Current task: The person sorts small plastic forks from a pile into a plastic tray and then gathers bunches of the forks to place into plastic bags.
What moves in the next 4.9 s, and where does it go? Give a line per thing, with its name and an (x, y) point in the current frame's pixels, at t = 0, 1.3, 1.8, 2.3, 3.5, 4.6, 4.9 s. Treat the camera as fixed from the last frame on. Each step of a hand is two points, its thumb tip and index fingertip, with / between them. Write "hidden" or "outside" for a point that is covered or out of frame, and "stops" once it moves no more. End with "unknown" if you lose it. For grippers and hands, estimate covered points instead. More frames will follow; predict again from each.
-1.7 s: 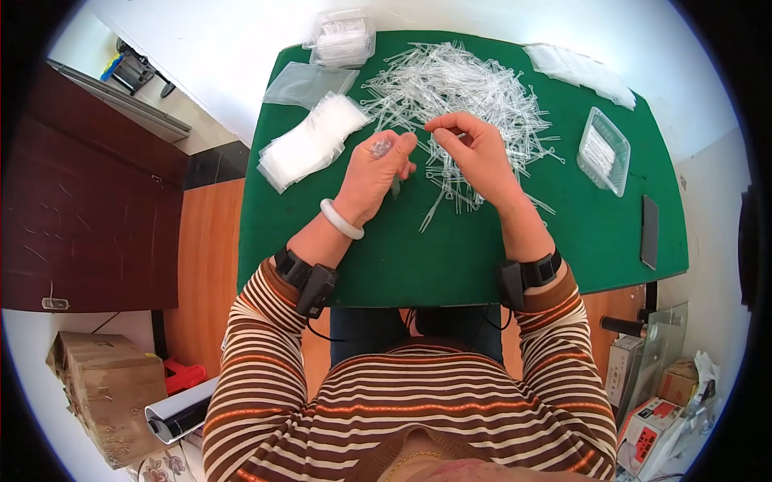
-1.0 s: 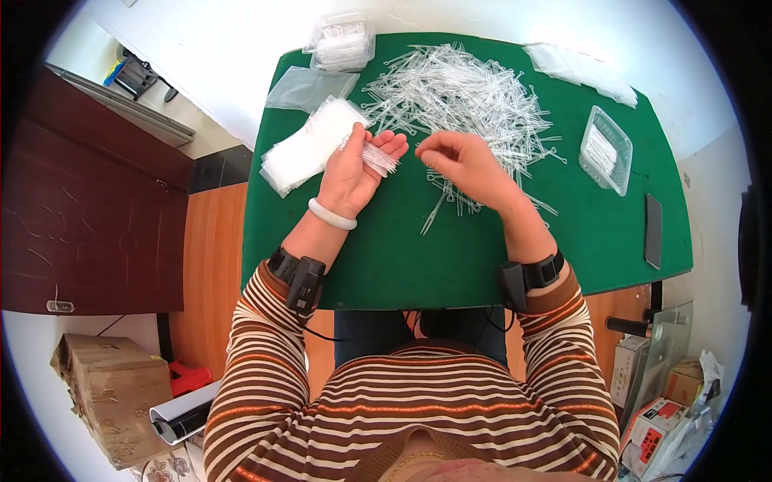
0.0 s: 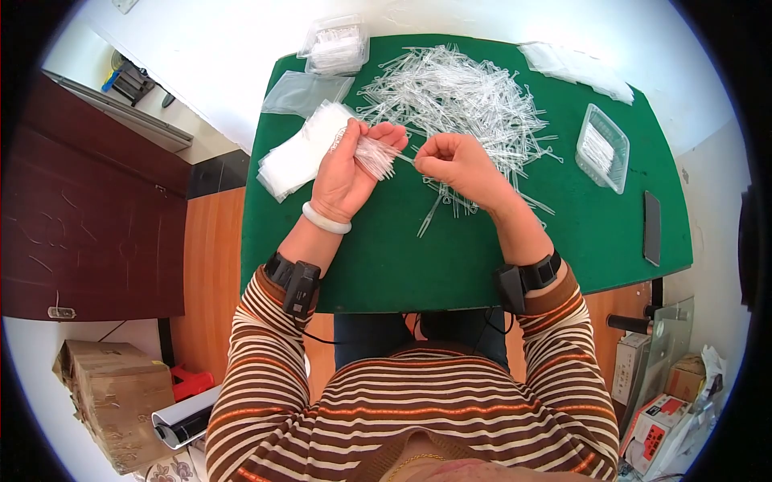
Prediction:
bunch of clear plastic forks: (369, 155) (399, 161) (386, 157) (386, 163) (621, 179) (598, 155) hidden
left hand: (353, 120)/(367, 129) (423, 164)/(423, 158) (412, 151)/(415, 161) (364, 126)/(393, 145) (399, 145)/(433, 144) (404, 144)/(432, 142) (385, 136)/(406, 137)
right hand: (420, 165)/(420, 165) (433, 132)/(426, 135) (432, 135)/(427, 138) (384, 177)/(386, 145) (625, 185)/(615, 208) (607, 168)/(609, 168) (598, 135)/(602, 136)

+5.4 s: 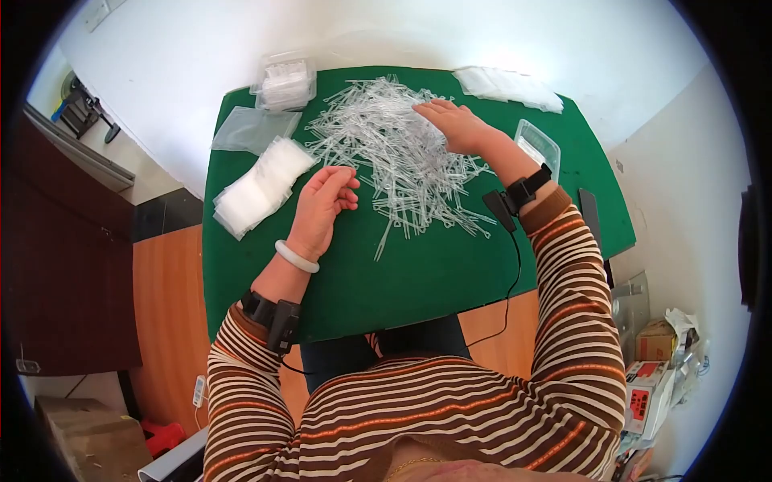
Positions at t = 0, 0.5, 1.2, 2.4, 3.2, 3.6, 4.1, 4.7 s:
bunch of clear plastic forks: hidden hidden (440, 98) (331, 186) (347, 180) (353, 183) (354, 185) (333, 183)
left hand: (344, 170)/(353, 171) (348, 175)/(356, 175) (350, 173)/(357, 175) (337, 162)/(347, 169) (359, 178)/(348, 174) (375, 190)/(354, 167) (376, 196)/(363, 160) (349, 171)/(368, 171)
right hand: (446, 140)/(419, 111) (437, 146)/(421, 126) (431, 108)/(433, 110) (348, 211)/(338, 180) (344, 195)/(338, 189) (364, 197)/(359, 181) (361, 187)/(354, 178) (384, 143)/(372, 139)

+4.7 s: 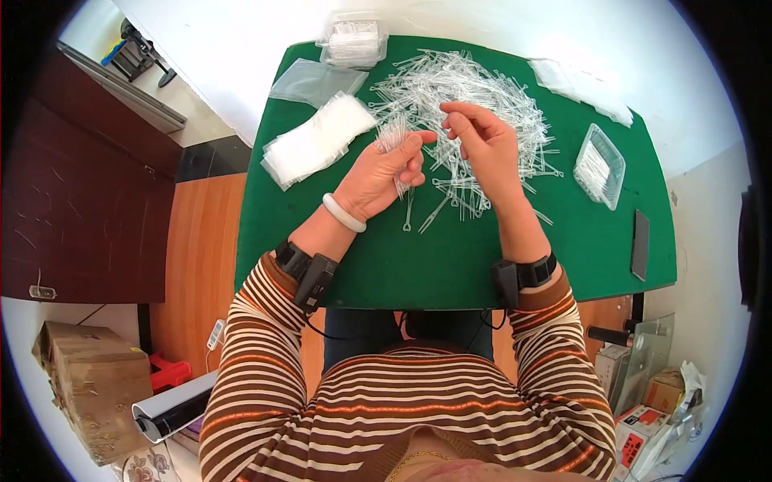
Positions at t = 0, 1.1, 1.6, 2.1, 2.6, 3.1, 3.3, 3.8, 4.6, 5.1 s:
bunch of clear plastic forks: (394, 147) (397, 144) (419, 159) (437, 172) (418, 148) (407, 137) (408, 142) (402, 141) (386, 130) (412, 144)
left hand: (414, 137)/(433, 141) (416, 148)/(411, 136) (437, 172)/(414, 117) (440, 174)/(449, 166) (436, 164)/(441, 168) (424, 148)/(435, 155) (427, 157)/(436, 159) (424, 152)/(435, 156) (405, 133)/(418, 136) (431, 159)/(446, 164)
right hand: (455, 115)/(443, 108) (436, 176)/(432, 163) (405, 170)/(419, 154) (441, 135)/(444, 142) (429, 150)/(424, 141) (439, 138)/(432, 125) (437, 141)/(431, 131) (453, 126)/(451, 123) (416, 171)/(418, 161) (444, 131)/(436, 129)

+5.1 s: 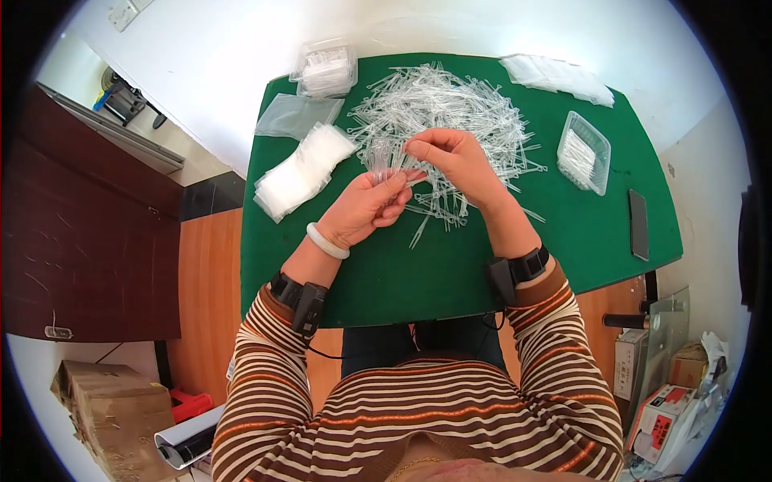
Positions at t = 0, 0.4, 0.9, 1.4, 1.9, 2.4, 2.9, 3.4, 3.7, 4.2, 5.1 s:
bunch of clear plastic forks: (386, 165) (395, 178) (386, 173) (353, 152) (373, 156) (382, 162) (361, 154) (390, 170) (395, 174) (376, 158) (394, 160)
left hand: (405, 177)/(422, 179) (411, 192)/(426, 195) (403, 184)/(418, 191) (373, 154)/(388, 157) (391, 166)/(408, 167) (400, 174)/(412, 180) (381, 161)/(392, 165) (402, 183)/(417, 187) (407, 191)/(423, 192) (396, 173)/(412, 175) (404, 180)/(409, 181)
right hand: (413, 147)/(407, 146) (412, 156)/(406, 153) (443, 122)/(440, 119) (392, 176)/(380, 170) (420, 136)/(422, 131) (437, 128)/(438, 130) (400, 161)/(399, 155) (410, 153)/(414, 145) (413, 169)/(414, 165) (448, 119)/(452, 114) (399, 165)/(401, 146)

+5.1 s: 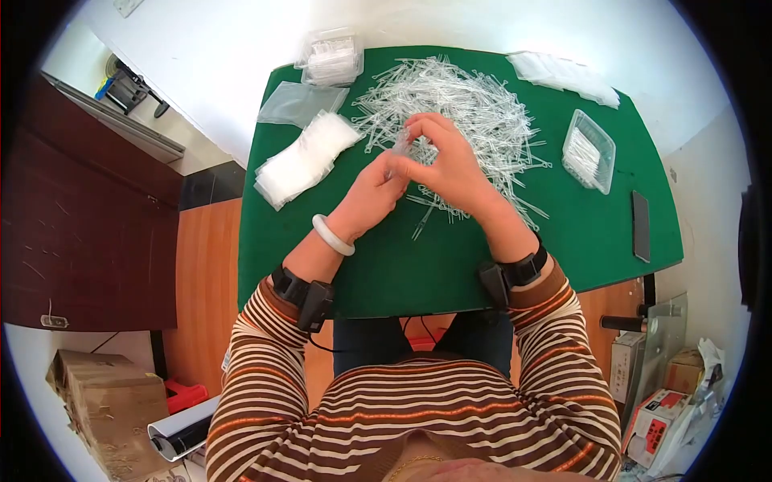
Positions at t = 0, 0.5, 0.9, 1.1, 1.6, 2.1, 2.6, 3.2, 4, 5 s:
bunch of clear plastic forks: (399, 149) (402, 161) (398, 157) (405, 164) (418, 168) (421, 169) (381, 155) (398, 142) (379, 161) (384, 168)
left hand: (409, 170)/(413, 171) (410, 169)/(427, 171) (404, 162)/(420, 165) (408, 166)/(425, 170) (418, 184)/(432, 188) (420, 184)/(432, 189) (386, 150)/(401, 154) (407, 164)/(407, 137) (407, 159)/(411, 158) (410, 173)/(411, 167)
right hand: (405, 154)/(407, 135) (419, 142)/(409, 124) (419, 145)/(412, 135) (418, 145)/(412, 140) (420, 141)/(418, 140) (424, 132)/(422, 134) (407, 146)/(407, 142) (400, 160)/(403, 149) (405, 159)/(391, 132) (401, 171)/(385, 155)

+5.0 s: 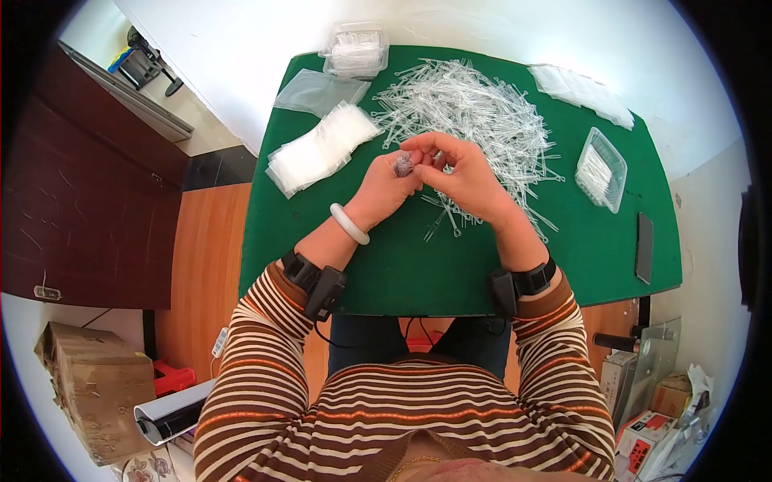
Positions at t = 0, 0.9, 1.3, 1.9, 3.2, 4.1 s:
bunch of clear plastic forks: (403, 165) (381, 156) (380, 152) (396, 174) (388, 164) (381, 154)
left hand: (428, 173)/(429, 168) (365, 122)/(389, 123) (362, 121)/(390, 120) (402, 141)/(423, 149) (390, 132)/(408, 132) (372, 124)/(387, 125)
right hand: (422, 170)/(407, 152) (426, 166)/(425, 165) (399, 175)/(400, 179) (465, 131)/(462, 131) (449, 133)/(446, 140) (412, 179)/(415, 183)

